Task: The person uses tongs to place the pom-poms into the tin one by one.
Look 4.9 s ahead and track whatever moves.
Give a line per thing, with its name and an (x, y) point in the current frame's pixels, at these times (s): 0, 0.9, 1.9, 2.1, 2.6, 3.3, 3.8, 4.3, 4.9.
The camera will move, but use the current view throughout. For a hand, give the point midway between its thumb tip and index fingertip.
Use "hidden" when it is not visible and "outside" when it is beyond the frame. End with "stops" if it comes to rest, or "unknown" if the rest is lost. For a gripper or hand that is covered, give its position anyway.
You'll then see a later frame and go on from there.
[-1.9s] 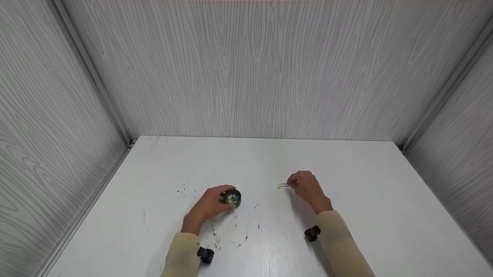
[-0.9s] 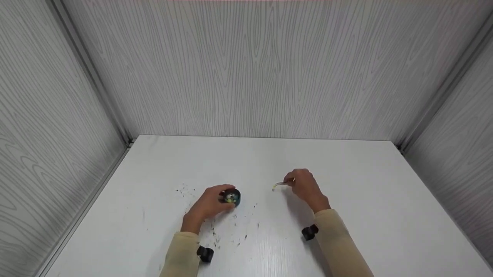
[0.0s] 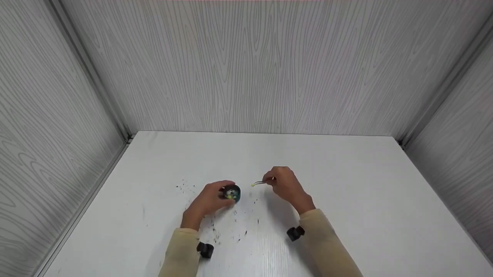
small metal tongs (tweezers): (263, 182) (254, 186) (249, 188) (249, 189) (249, 189) (267, 181) (279, 177) (288, 177) (295, 177)
yellow pom-pom: (253, 185) (242, 190) (238, 192) (238, 192) hidden hidden hidden hidden hidden
right hand: (262, 178) (252, 182) (249, 184) (248, 184) (248, 184) (263, 178) (277, 175) (285, 175) (292, 174)

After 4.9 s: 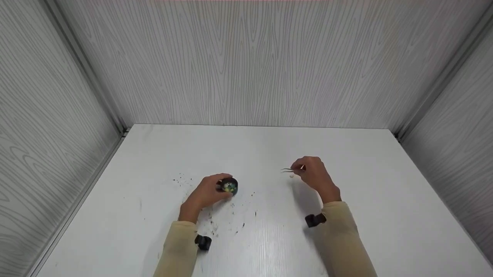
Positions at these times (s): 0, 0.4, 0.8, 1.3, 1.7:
small metal tongs (tweezers): (292, 170) (297, 170) (301, 171) stops
right hand: (290, 167) (295, 167) (299, 168) stops

